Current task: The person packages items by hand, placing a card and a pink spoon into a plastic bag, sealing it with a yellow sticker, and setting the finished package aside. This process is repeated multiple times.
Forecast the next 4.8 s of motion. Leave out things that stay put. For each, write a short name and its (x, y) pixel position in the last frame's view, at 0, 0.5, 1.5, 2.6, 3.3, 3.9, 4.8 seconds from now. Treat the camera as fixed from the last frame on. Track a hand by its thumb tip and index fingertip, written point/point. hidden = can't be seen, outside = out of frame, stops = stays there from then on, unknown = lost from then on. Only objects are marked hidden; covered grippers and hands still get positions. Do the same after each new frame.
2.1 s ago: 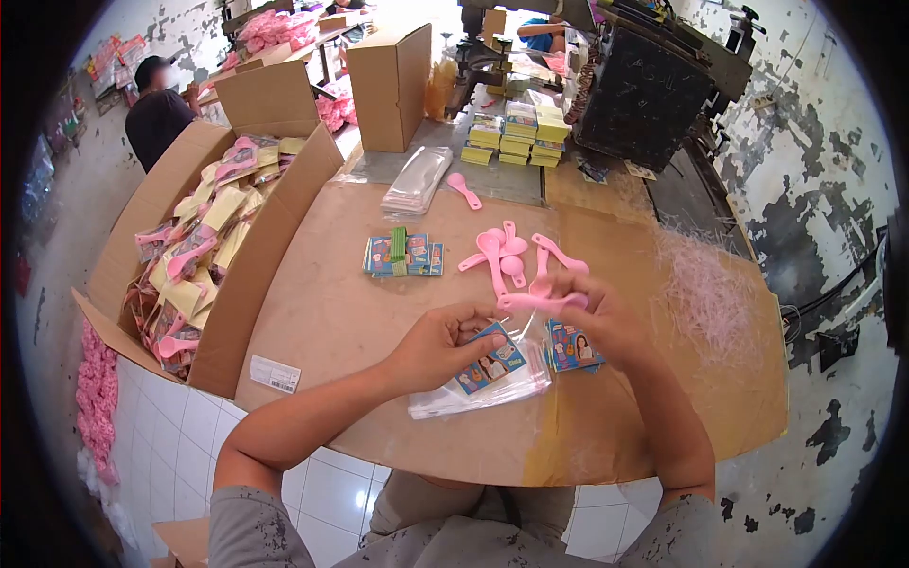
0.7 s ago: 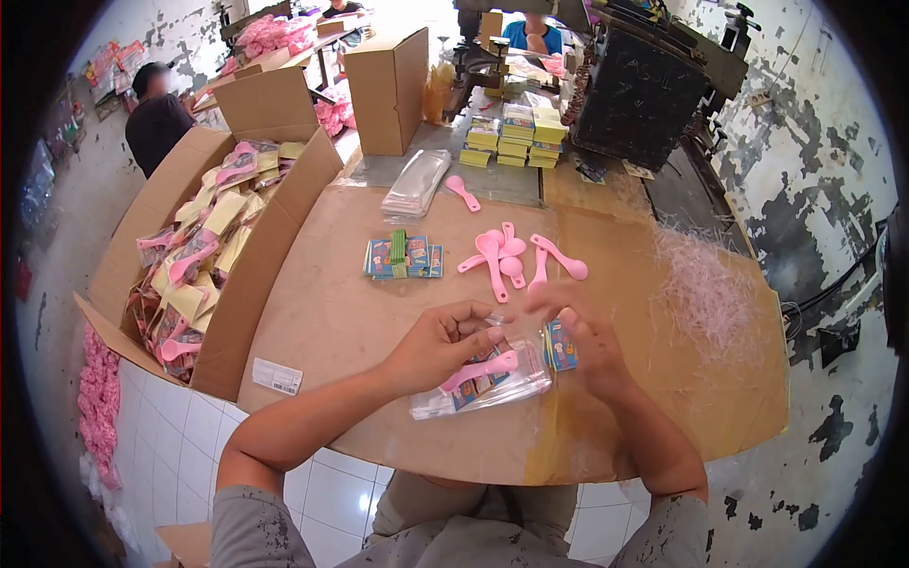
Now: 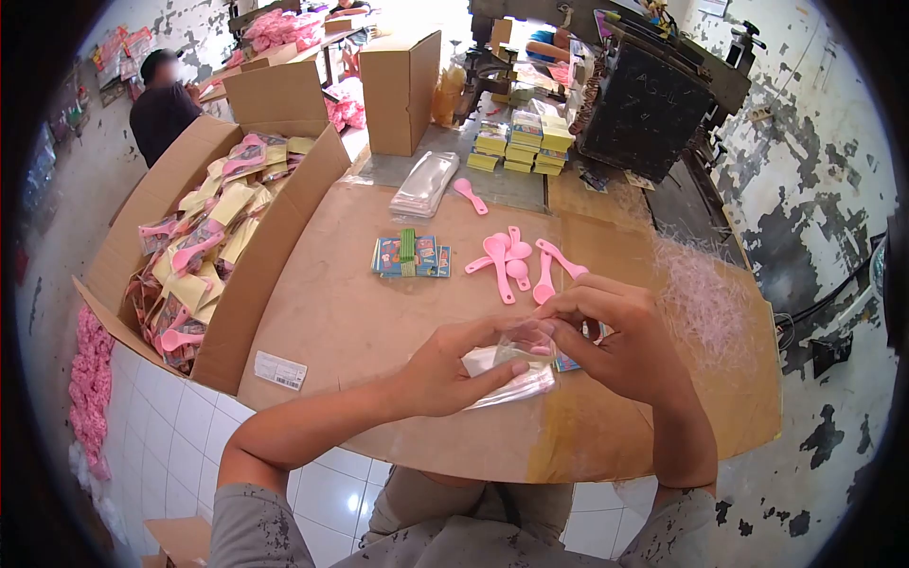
blue printed card with yellow back: (492, 381) (495, 386) (495, 370) (500, 369) (508, 367) (519, 362) (523, 366)
clear plastic bag: (523, 345) (497, 377) (496, 367) (501, 368) (509, 366) (519, 361) (523, 366)
left hand: (519, 365)/(537, 324) (503, 338)/(513, 300) (502, 324)/(514, 309) (502, 330)/(514, 324) (506, 328)/(516, 328) (502, 331)/(508, 320) (505, 340)/(509, 330)
right hand: (554, 330)/(548, 314) (527, 323)/(526, 302) (719, 304)/(714, 287) (687, 298)/(685, 283) (649, 319)/(647, 306) (546, 332)/(540, 326) (553, 340)/(545, 328)

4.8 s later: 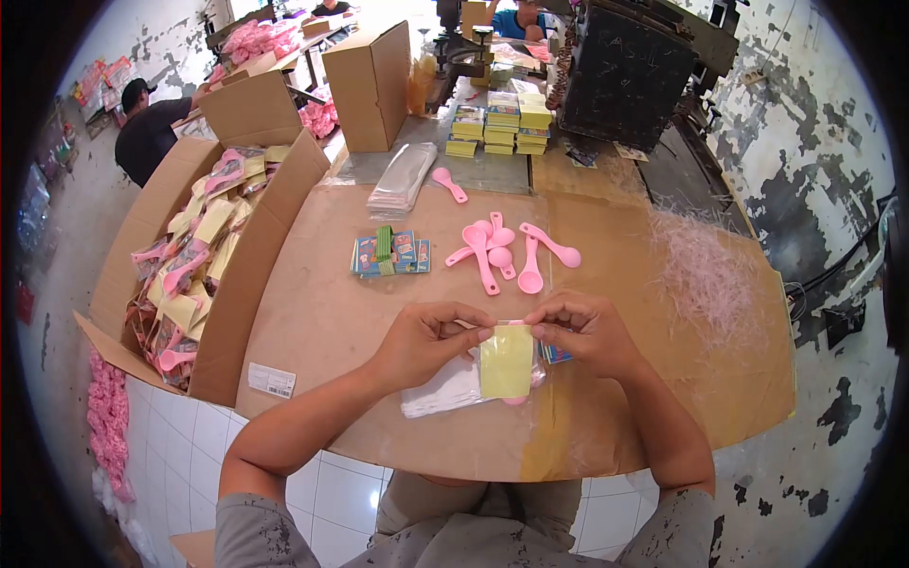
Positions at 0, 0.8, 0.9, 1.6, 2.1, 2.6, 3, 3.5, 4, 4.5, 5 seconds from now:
blue printed card with yellow back: (506, 362) (338, 189) (246, 155) hidden hidden hidden hidden hidden hidden hidden hidden
clear plastic bag: (506, 362) (344, 192) (246, 155) hidden hidden hidden hidden hidden hidden hidden hidden
blue printed card with yellow back: (557, 352) (557, 352) (557, 352) (559, 332) (520, 346) (475, 332) (462, 334) (441, 332) (422, 352) (410, 360) (410, 351)
clear plastic bag: hidden (470, 374) (470, 374) (470, 374) (456, 364) (462, 370) (458, 366) (469, 363) (472, 362) (460, 361) (464, 344)
left hand: (484, 335)/(489, 324) (340, 226)/(360, 205) (315, 220)/(328, 193) (477, 337)/(475, 328) (472, 321)/(475, 292) (484, 339)/(486, 311) (481, 338)/(485, 310) (486, 345)/(490, 309) (487, 352)/(495, 317) (482, 342)/(491, 312) (478, 330)/(486, 307)
right hand: (537, 332)/(528, 319) (576, 304)/(571, 287) (582, 303)/(580, 284) (573, 327)/(567, 320) (539, 342)/(535, 322) (535, 333)/(534, 311) (535, 337)/(528, 315) (540, 325)/(541, 301) (514, 357)/(511, 336) (574, 280)/(573, 257) (559, 262)/(556, 252)

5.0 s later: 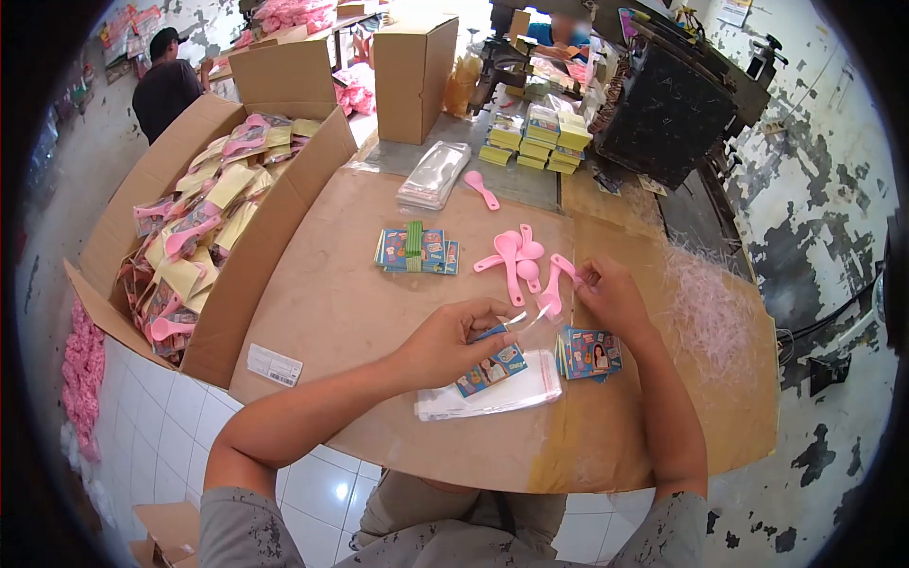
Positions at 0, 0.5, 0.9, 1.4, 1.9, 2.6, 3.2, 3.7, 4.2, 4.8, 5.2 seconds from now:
pink plastic spoon: (570, 270) (591, 282) (568, 297) (554, 317) (524, 331) (551, 372) hidden hidden hidden hidden hidden
blue printed card with yellow back: (490, 361) (492, 357) (493, 356) (493, 367) (489, 380) (500, 388) (511, 395) (500, 415) (507, 415) (502, 412) (512, 394)
clear plastic bag: (497, 354) (499, 351) (496, 355) (494, 367) (495, 375) (557, 371) (516, 383) (508, 402) (513, 404) (515, 395) (514, 388)
left hand: (511, 340)/(519, 319) (511, 337)/(518, 312) (512, 344)/(518, 314) (512, 349)/(523, 323) (514, 336)/(524, 317) (532, 370)/(546, 314) (522, 353)/(539, 309) (520, 382)/(544, 331) (523, 375)/(546, 328) (520, 377)/(543, 327) (521, 350)/(532, 317)
right hand: (584, 283)/(582, 273) (593, 281)/(586, 257) (580, 289)/(595, 246) (564, 302)/(571, 260) (551, 314)/(552, 283) (590, 346)/(589, 334) (571, 320)/(577, 299) (569, 320)/(570, 305) (591, 354)/(597, 338) (582, 323)/(587, 316) (739, 324)/(737, 306)

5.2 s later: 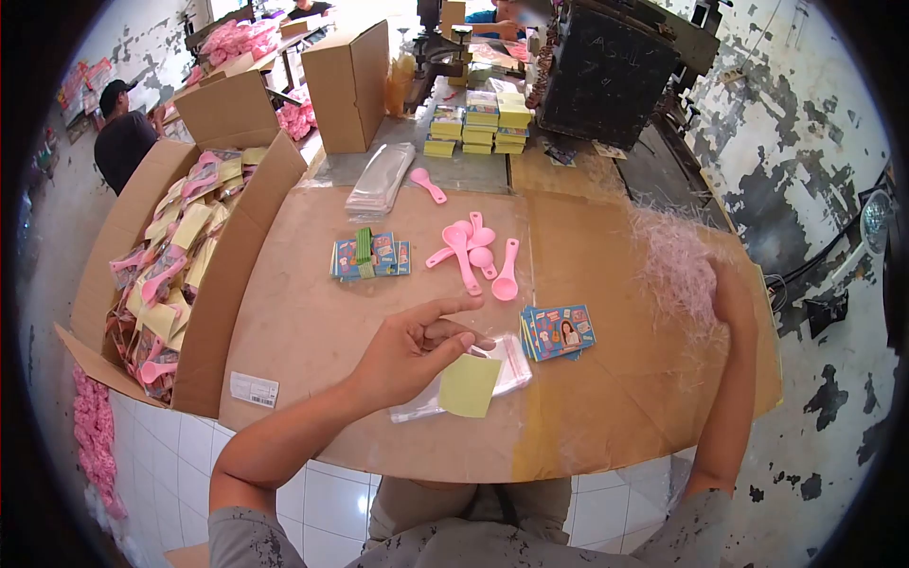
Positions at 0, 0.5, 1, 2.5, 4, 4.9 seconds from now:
blue printed card with yellow back: (469, 385) (477, 376) (487, 369) (496, 347) hidden hidden
clear plastic bag: (470, 379) (478, 369) (487, 365) (496, 344) hidden hidden
blue printed card with yellow back: (562, 331) (562, 331) hidden hidden (523, 358) (511, 348)
clear plastic bag: (433, 392) (433, 392) (433, 392) (433, 392) (440, 338) (469, 375)
left hand: (469, 340)/(479, 304) (469, 331)/(480, 319) (469, 336)/(481, 322) (470, 325)/(478, 294) (443, 299)/(445, 287) (475, 361)/(487, 321)
right hand: (720, 277)/(715, 258) (518, 357)/(506, 323) (516, 332)/(509, 324) (522, 344)/(512, 334) (528, 358)/(514, 343) (520, 337)/(513, 316)

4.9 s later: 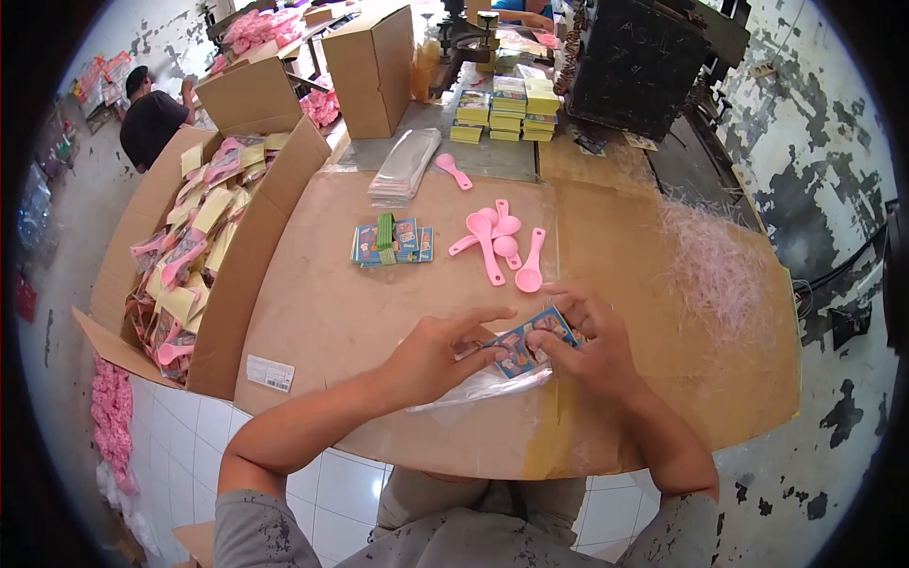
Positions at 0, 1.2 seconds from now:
blue printed card with yellow back: (531, 342) (468, 336)
clear plastic bag: (486, 369) (466, 338)
left hand: (493, 355)/(508, 313) (478, 309)/(484, 295)
right hand: (541, 332)/(534, 310) (548, 264)/(546, 250)

